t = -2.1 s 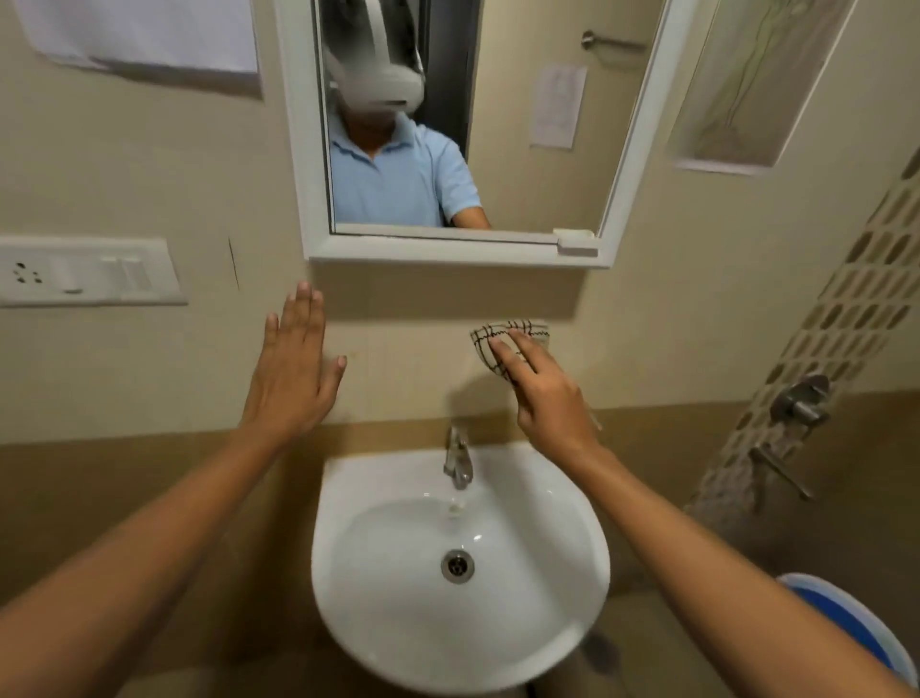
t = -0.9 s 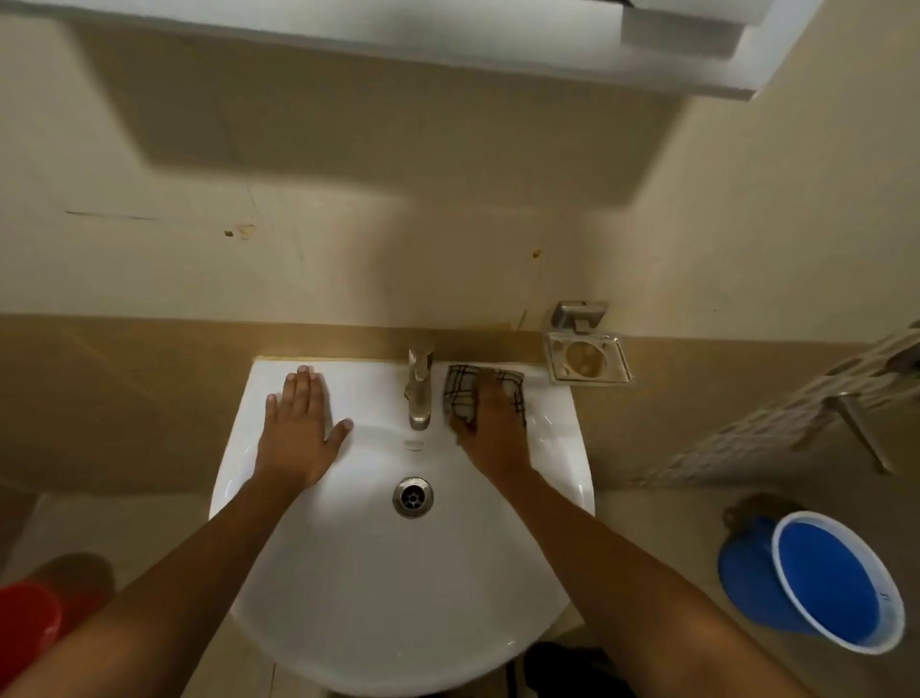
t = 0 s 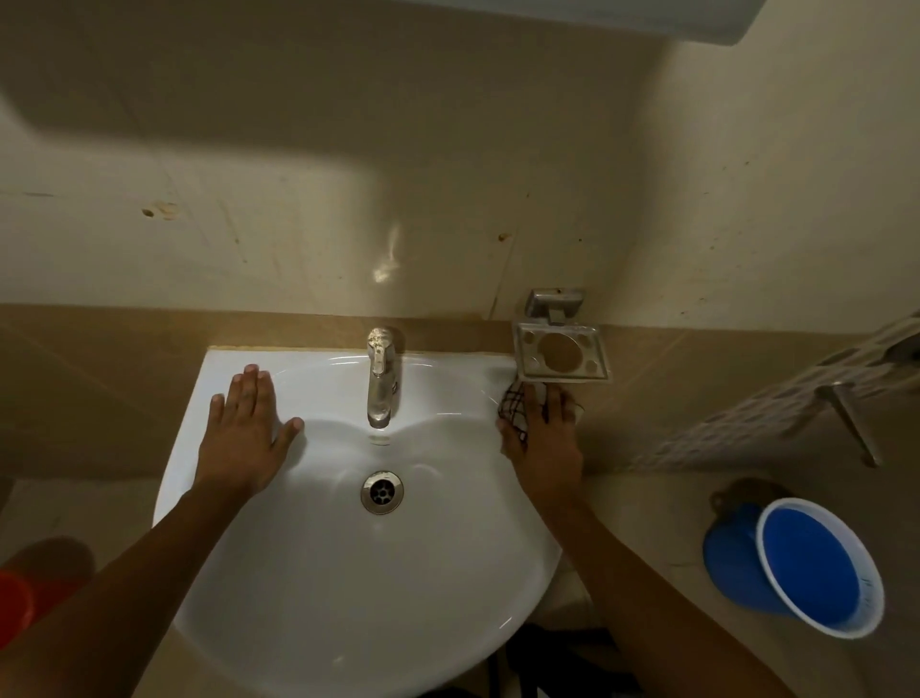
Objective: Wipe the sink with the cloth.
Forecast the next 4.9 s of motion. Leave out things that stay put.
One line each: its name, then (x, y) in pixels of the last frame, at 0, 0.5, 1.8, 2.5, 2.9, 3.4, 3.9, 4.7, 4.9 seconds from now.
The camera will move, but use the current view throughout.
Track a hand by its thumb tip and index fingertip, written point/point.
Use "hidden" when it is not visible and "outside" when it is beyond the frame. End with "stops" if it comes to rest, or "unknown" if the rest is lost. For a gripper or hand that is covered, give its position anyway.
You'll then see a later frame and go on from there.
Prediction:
cream cloth with black plaid lines: (529, 412) (480, 389) (267, 383) (173, 544) (285, 665) (521, 586) (516, 457) (488, 504) (438, 585)
left hand: (298, 419)/(261, 374) (287, 418)/(259, 372) (174, 444)/(183, 400) (98, 519)/(125, 484) (206, 611)/(200, 553) (213, 614)/(195, 562) (188, 541)/(183, 475) (199, 523)/(194, 454) (198, 523)/(190, 454)
right hand: (503, 420)/(527, 391) (430, 407)/(467, 363) (219, 388)/(271, 356) (143, 592)/(157, 520) outside/(284, 637) (461, 617)/(488, 567) (498, 486)/(513, 429) (450, 538)/(466, 486) (408, 595)/(411, 564)

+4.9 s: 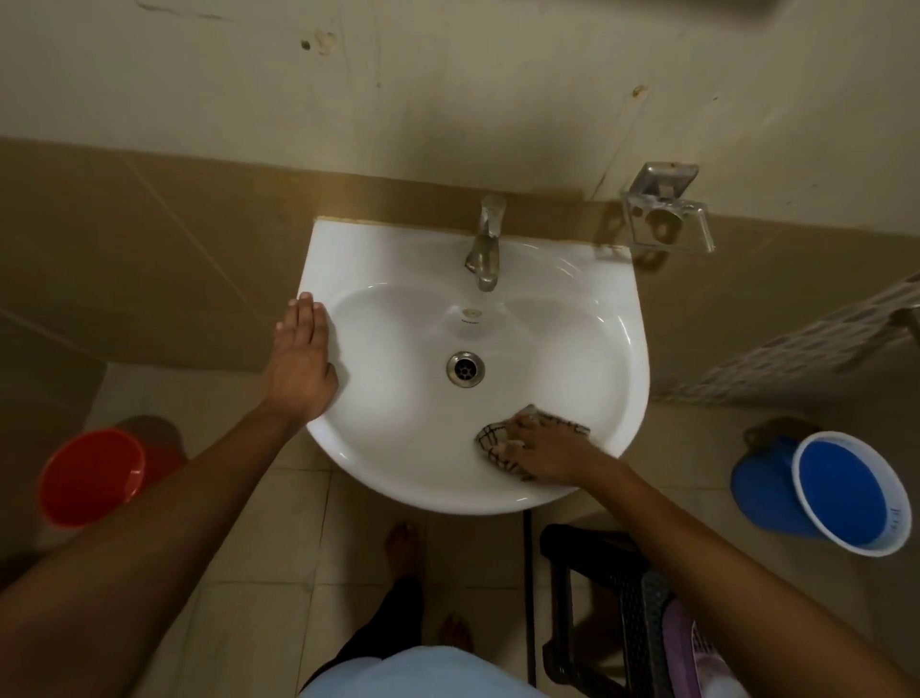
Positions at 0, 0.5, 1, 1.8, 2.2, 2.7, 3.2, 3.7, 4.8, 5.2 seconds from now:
cream cloth with black plaid lines: (526, 439) (385, 419) (581, 365) (551, 349) (545, 323) (396, 315) (417, 378) (525, 399) (535, 433) (652, 519)
left hand: (320, 367)/(313, 307) (321, 349)/(319, 289) (323, 335)/(325, 280) (324, 333)/(324, 281) (323, 333)/(324, 281) (321, 331)/(321, 278) (328, 319)/(320, 275) (329, 320)/(321, 280) (530, 402)/(531, 408) (666, 514)/(637, 506)
right hand: (502, 442)/(499, 424) (372, 432)/(383, 391) (579, 392)/(557, 363) (555, 386)/(540, 354) (540, 327)/(580, 325) (394, 311)/(428, 316) (429, 407)/(409, 377) (518, 428)/(516, 398) (593, 387)/(524, 401) (699, 491)/(666, 478)

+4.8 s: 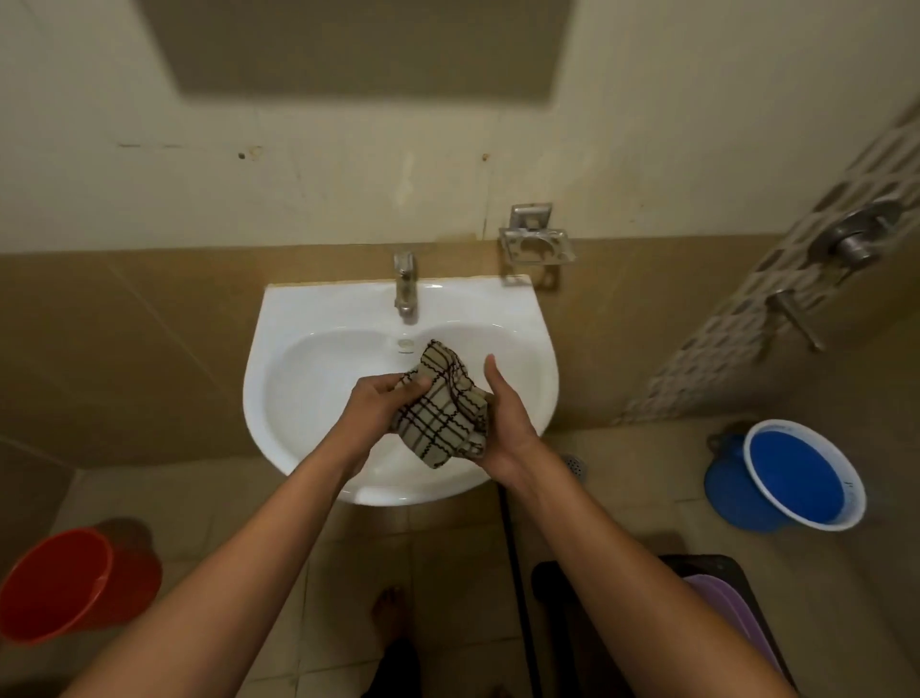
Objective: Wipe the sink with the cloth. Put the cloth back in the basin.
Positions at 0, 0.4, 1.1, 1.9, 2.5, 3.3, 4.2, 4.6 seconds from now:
cream cloth with black plaid lines: (441, 406) (559, 466) (703, 476) outside outside outside (729, 605) (728, 602)
brown and maroon checked cloth: hidden hidden hidden (726, 623) (689, 622) (715, 621) (670, 558) (670, 563)
left hand: (429, 377)/(437, 388) (541, 441)/(528, 447) (680, 456)/(677, 453) (721, 614)/(709, 603) (692, 627)/(679, 606) (713, 607)/(715, 592) (664, 544)/(678, 541) (666, 550)/(678, 543)
right hand: (479, 361)/(431, 384) (572, 426)/(553, 426) (684, 474)/(673, 463) outside outside outside (741, 635)/(725, 630) (720, 632)/(727, 639)

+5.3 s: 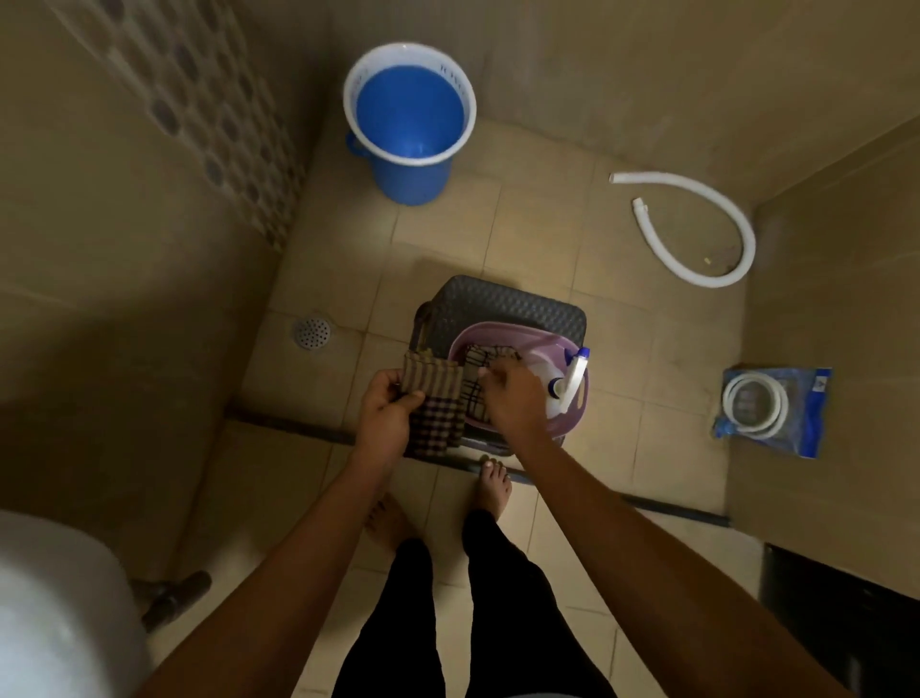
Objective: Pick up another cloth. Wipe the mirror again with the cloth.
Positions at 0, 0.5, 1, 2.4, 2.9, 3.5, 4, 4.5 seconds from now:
brown and maroon checked cloth: (433, 404) (458, 399) (445, 421) hidden hidden hidden hidden hidden
left hand: (415, 395)/(417, 378) (440, 382)/(437, 368) (414, 444)/(423, 411) unknown
right hand: (488, 368)/(488, 372) (469, 388)/(430, 390) (436, 400)/(405, 395) unknown

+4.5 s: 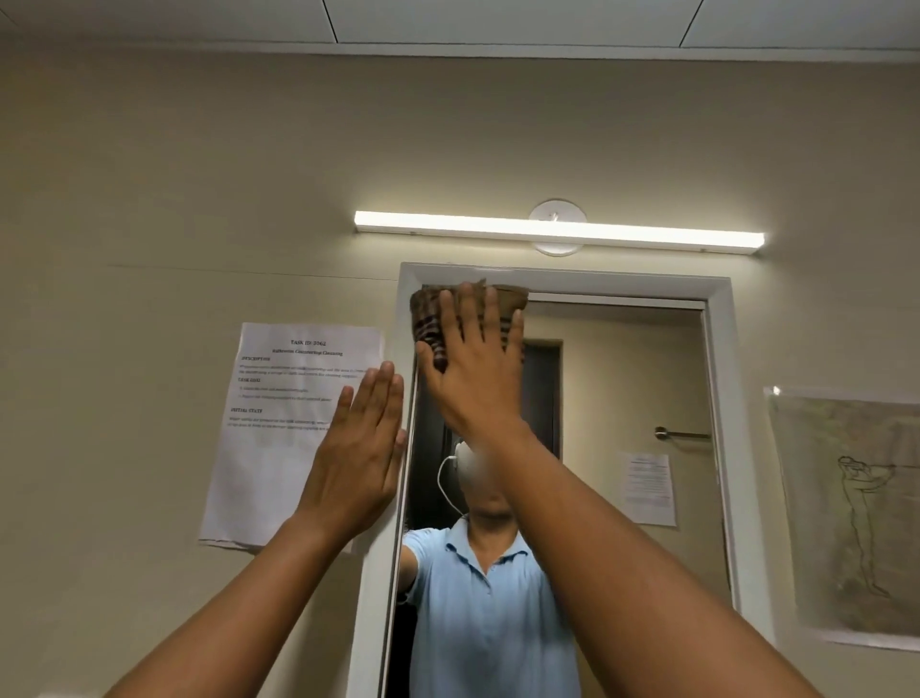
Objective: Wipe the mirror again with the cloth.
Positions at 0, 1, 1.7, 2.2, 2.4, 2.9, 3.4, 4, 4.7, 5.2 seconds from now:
brown and maroon checked cloth: (466, 324) (664, 393) (481, 332) (441, 448) (469, 499) (625, 399) (649, 524) (442, 454) (594, 484) (663, 621)
left hand: (401, 430)/(394, 376) (399, 437)/(391, 380) (396, 437)/(390, 382) (384, 461)/(377, 405) (386, 464)/(377, 407) (389, 467)/(379, 409) (385, 480)/(378, 422) (381, 490)/(375, 432) (384, 506)/(376, 446) (376, 540)/(370, 478)
right hand: (423, 346)/(454, 289) (630, 417)/(657, 361) (454, 365)/(468, 307) (422, 494)/(428, 425) (457, 549)/(449, 479) (600, 434)/(612, 372) (606, 549)/(639, 485) (419, 500)/(428, 431) (564, 526)/(575, 455) (613, 641)/(656, 579)

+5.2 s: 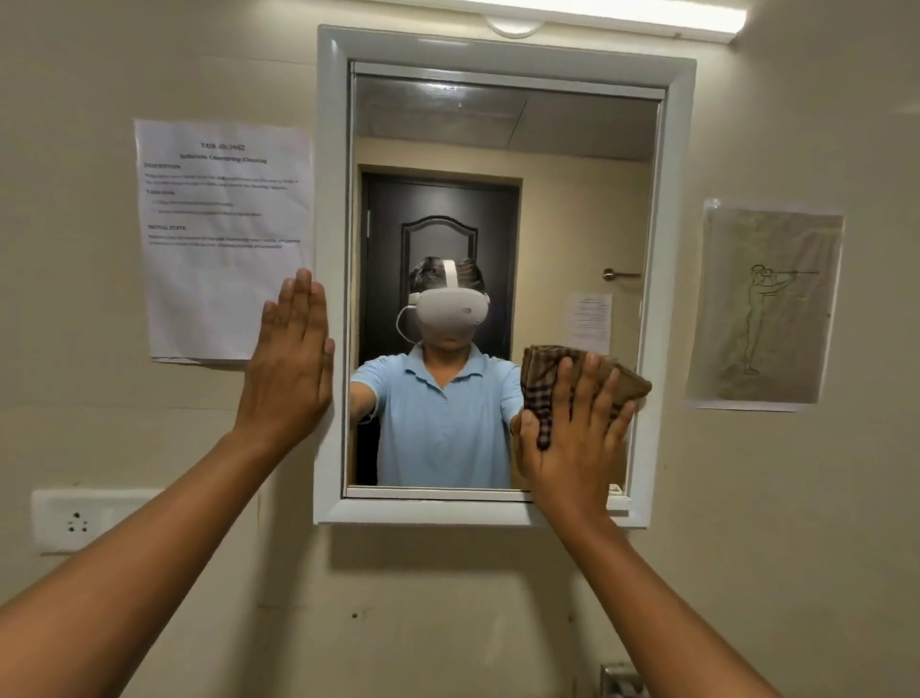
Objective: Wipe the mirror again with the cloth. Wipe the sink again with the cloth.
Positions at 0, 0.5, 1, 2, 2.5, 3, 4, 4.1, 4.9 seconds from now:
brown and maroon checked cloth: (578, 391) (387, 328) (421, 439) (494, 429) (393, 494) (481, 594) outside outside outside
left hand: (325, 340)/(312, 283) (320, 399)/(310, 345) (321, 422)/(310, 363) (317, 423)/(307, 365) (317, 476)/(306, 420) (335, 608)/(310, 543) outside outside outside
right hand: (536, 409)/(577, 362) (358, 360)/(373, 295) (412, 484)/(403, 423) (440, 445)/(493, 401) (408, 521)/(363, 492) (530, 656)/(477, 582) outside outside outside

